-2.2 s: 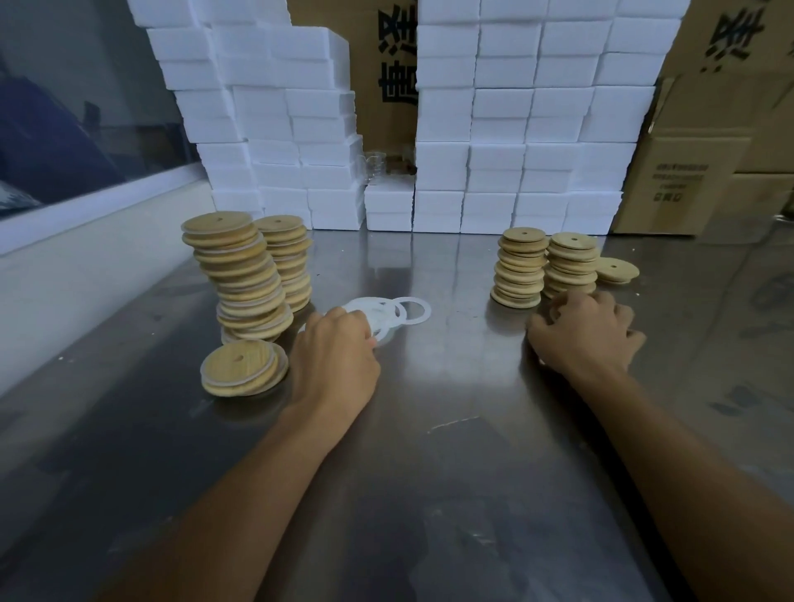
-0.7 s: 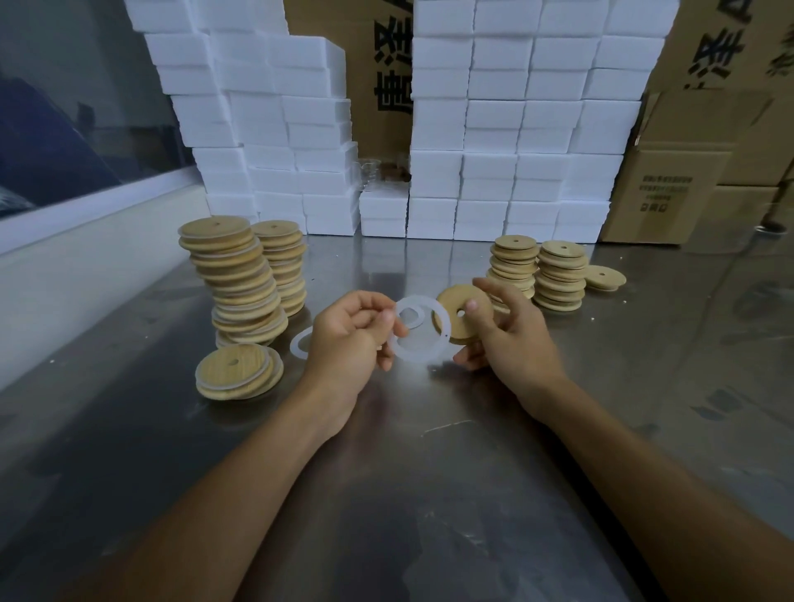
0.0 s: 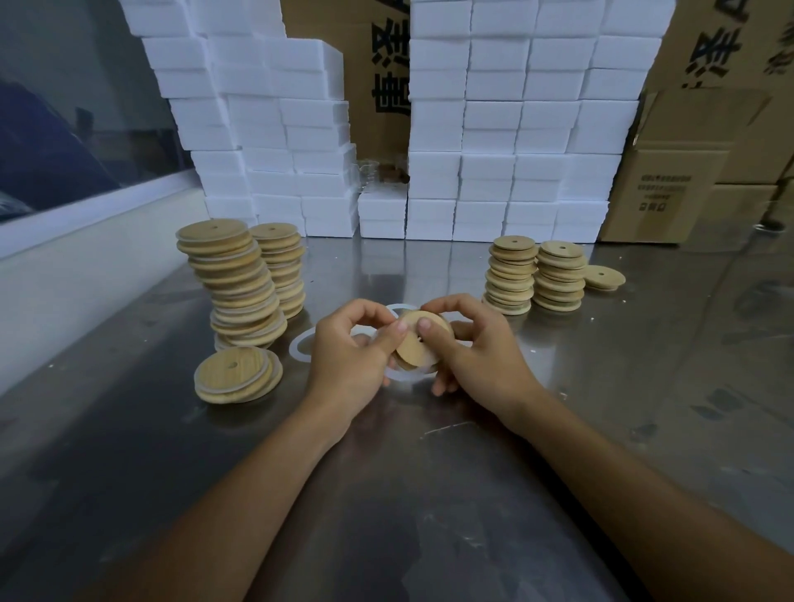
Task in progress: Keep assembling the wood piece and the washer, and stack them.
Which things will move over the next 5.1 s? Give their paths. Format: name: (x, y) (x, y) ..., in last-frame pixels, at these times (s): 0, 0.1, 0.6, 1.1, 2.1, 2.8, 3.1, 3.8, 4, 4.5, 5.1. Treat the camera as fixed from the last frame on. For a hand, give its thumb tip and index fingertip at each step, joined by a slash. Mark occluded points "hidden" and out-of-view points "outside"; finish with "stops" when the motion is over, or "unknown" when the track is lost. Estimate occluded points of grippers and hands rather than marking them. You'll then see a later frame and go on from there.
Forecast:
round wooden lid with hole: (421, 339) (421, 339) (410, 346) (408, 346) (402, 344) (406, 341) (406, 341) (399, 341) (409, 339) (409, 342) (418, 337)
white silicone washer ring: (407, 357) (406, 357) (406, 354) (408, 349) (402, 346) (406, 342) (406, 344) (399, 343) (409, 342) (409, 344) (418, 340)
left hand: (404, 322)/(396, 325) (404, 319)/(396, 325) (404, 317)/(396, 322) (403, 317)/(396, 322) (381, 314)/(384, 320) (396, 322)/(398, 323) (395, 325)/(400, 325) (380, 322)/(385, 320) (392, 330)/(395, 327) (396, 327)/(397, 326) (402, 337)/(398, 333)
right hand: (421, 316)/(424, 312) (422, 315)/(425, 313) (407, 333)/(410, 318) (423, 319)/(424, 328) (426, 330)/(427, 335) (433, 330)/(427, 325) (423, 322)/(426, 327) (417, 339)/(426, 338) (424, 343)/(433, 335) (430, 330)/(436, 336) (437, 322)/(437, 324)

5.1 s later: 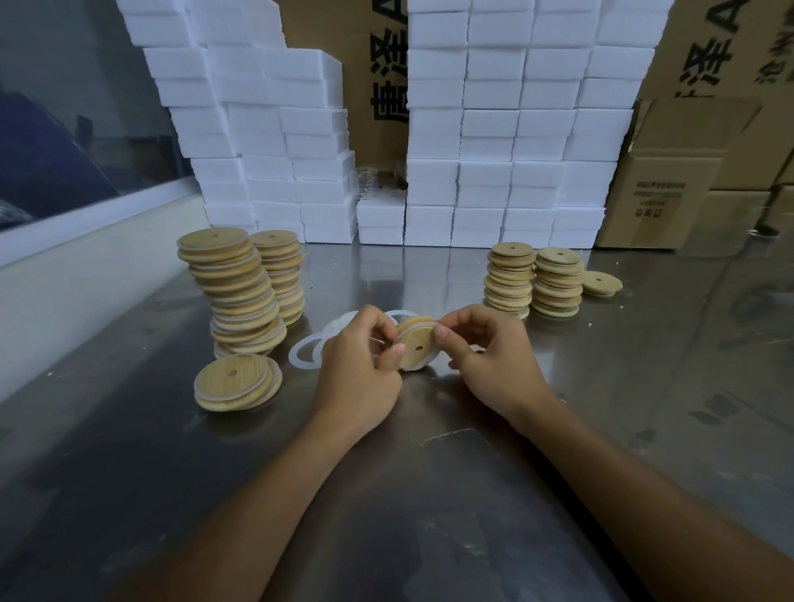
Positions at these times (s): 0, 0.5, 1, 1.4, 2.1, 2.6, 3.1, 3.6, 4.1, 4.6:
round wooden lid with hole: (417, 344) (424, 347) (421, 345) (409, 350) (404, 355) (406, 350) (418, 349) (409, 345) (424, 342) (421, 349)
white silicone washer ring: (417, 346) (424, 350) (421, 347) (408, 352) (404, 357) (406, 352) (418, 351) (409, 348) (424, 345) (421, 351)
left hand: (401, 343)/(397, 340) (403, 354)/(399, 348) (401, 356)/(394, 349) (405, 335)/(405, 335) (402, 336)/(408, 336) (391, 329)/(394, 329) (409, 342)/(408, 331) (399, 342)/(399, 332) (412, 338)/(406, 339) (404, 344)/(401, 343)
right hand: (436, 329)/(436, 330) (448, 327)/(447, 329) (439, 320)/(439, 325) (419, 334)/(421, 333) (425, 341)/(425, 349) (422, 339)/(429, 344) (441, 329)/(441, 330) (430, 330)/(432, 340) (438, 325)/(433, 324) (442, 326)/(437, 330)

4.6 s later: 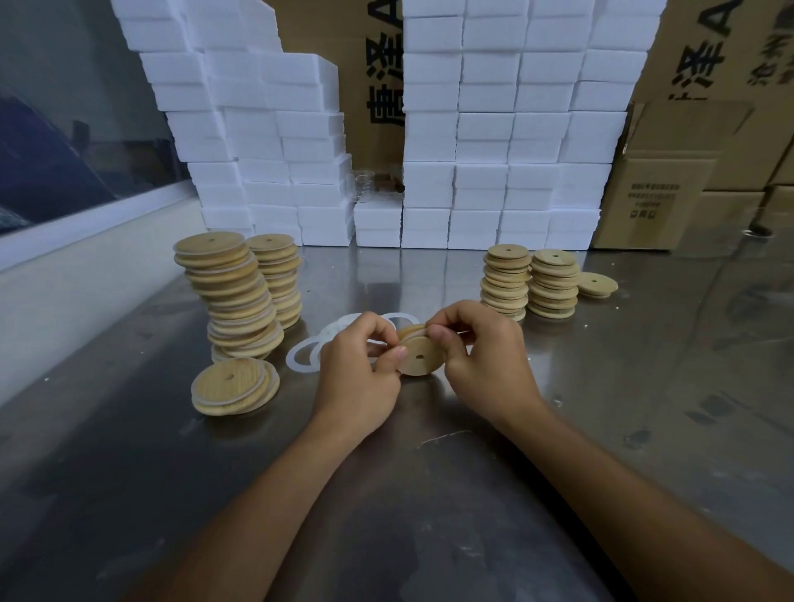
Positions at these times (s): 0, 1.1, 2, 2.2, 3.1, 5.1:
round wooden lid with hole: (418, 351) (417, 355) (407, 356) (406, 355) (398, 351) (259, 334)
white silicone washer ring: (418, 354) (416, 356) (407, 358) (406, 358) (398, 352) (259, 331)
left hand: (401, 347)/(398, 346) (403, 349)/(399, 340) (404, 342)/(407, 338) (400, 339)/(404, 337) (376, 333)/(380, 330) unknown
right hand: (439, 328)/(433, 332) (427, 321)/(434, 331) (418, 330)/(424, 341) (414, 332)/(422, 339) (414, 337)/(425, 343) (241, 344)/(266, 318)

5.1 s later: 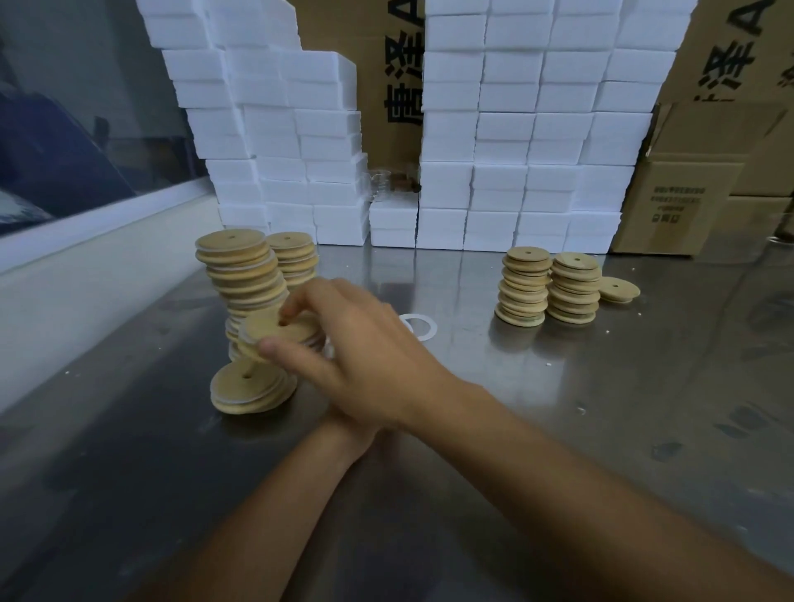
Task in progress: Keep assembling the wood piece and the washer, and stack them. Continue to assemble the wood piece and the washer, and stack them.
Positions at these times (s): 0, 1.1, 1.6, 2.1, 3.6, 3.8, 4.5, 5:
round wooden lid with hole: (280, 333) (262, 363) stops
white silicone washer ring: (280, 330) (262, 363) stops
round wooden lid with hole: (528, 256) (528, 256) (529, 257) (542, 262) (453, 336) (465, 333) (436, 347) (436, 354)
white silicone washer ring: hidden hidden hidden hidden (396, 335) (420, 350) (436, 355) (433, 355)
right hand: (264, 343)/(288, 317) (408, 263)/(414, 262) (491, 283)/(508, 259) (533, 277)/(531, 259) (471, 328)/(469, 314) (483, 325)/(465, 319) (448, 320)/(444, 344) (444, 323)/(447, 333)

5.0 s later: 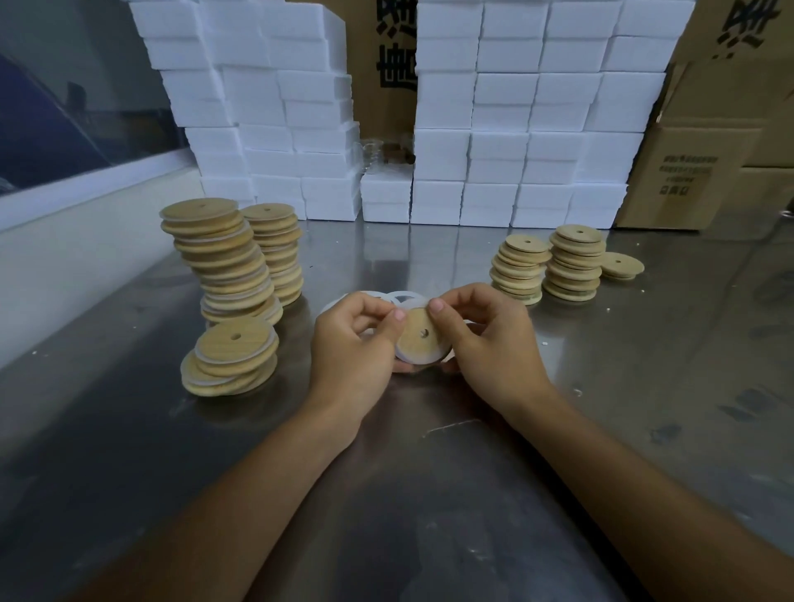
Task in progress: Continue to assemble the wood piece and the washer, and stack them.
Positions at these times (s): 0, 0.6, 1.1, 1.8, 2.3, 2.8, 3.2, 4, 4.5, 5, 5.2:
round wooden lid with hole: (422, 333) (420, 337) (420, 337) (420, 337) (420, 335) (417, 330) (422, 321) (424, 312) (417, 321) (427, 317) (435, 325)
white silicone washer ring: (421, 334) (420, 329) (420, 338) (420, 336) (421, 337) (418, 331) (420, 327) (423, 318) (415, 325) (425, 320) (432, 327)
left hand: (398, 312)/(396, 320) (388, 307)/(393, 318) (387, 312)/(402, 321) (386, 311)/(394, 320) (382, 316)/(387, 324) (382, 319)/(383, 322) (407, 306)/(401, 304) (403, 303)/(398, 304) (391, 312)/(386, 315) (401, 312)/(397, 307) (419, 309)/(417, 309)
right hand: (432, 300)/(435, 310) (438, 301)/(443, 317) (442, 301)/(438, 323) (440, 304)/(444, 319) (443, 313)/(445, 322) (442, 313)/(442, 318) (441, 306)/(439, 305) (448, 290)/(455, 300) (446, 305)/(446, 317) (454, 301)/(456, 305) (445, 300)/(444, 302)

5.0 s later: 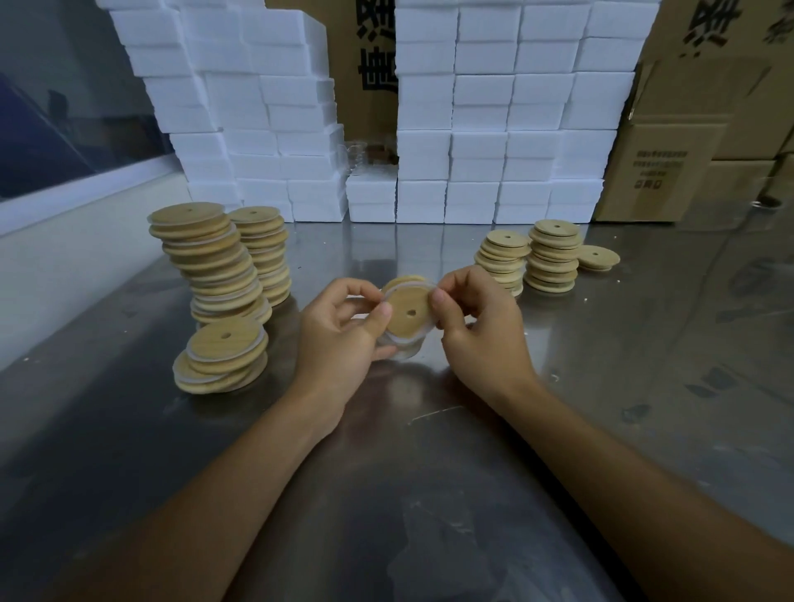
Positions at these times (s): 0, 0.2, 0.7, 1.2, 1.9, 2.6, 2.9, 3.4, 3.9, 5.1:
round wooden lid with hole: (408, 309) (415, 316) (412, 312) (418, 323) (414, 334) (415, 322) (419, 328) (415, 333) (409, 329) (405, 332)
white silicone washer ring: (408, 314) (415, 320) (412, 317) (418, 325) (414, 334) (415, 323) (420, 328) (416, 334) (410, 331) (405, 333)
left hand: (385, 307)/(381, 302) (402, 303)/(400, 302) (394, 305)/(393, 298) (400, 319)/(395, 315) (406, 315)/(399, 313) (404, 304)/(396, 295) (427, 327)/(418, 318) (423, 337)/(408, 332) (412, 329)/(402, 328) (420, 336)/(403, 329)
right hand: (435, 294)/(437, 298) (427, 293)/(425, 296) (426, 288)/(435, 297) (438, 293)/(442, 306) (422, 303)/(424, 311) (423, 292)/(421, 296) (427, 291)/(423, 298) (431, 296)/(427, 307) (418, 291)/(424, 304) (416, 297)/(421, 310)

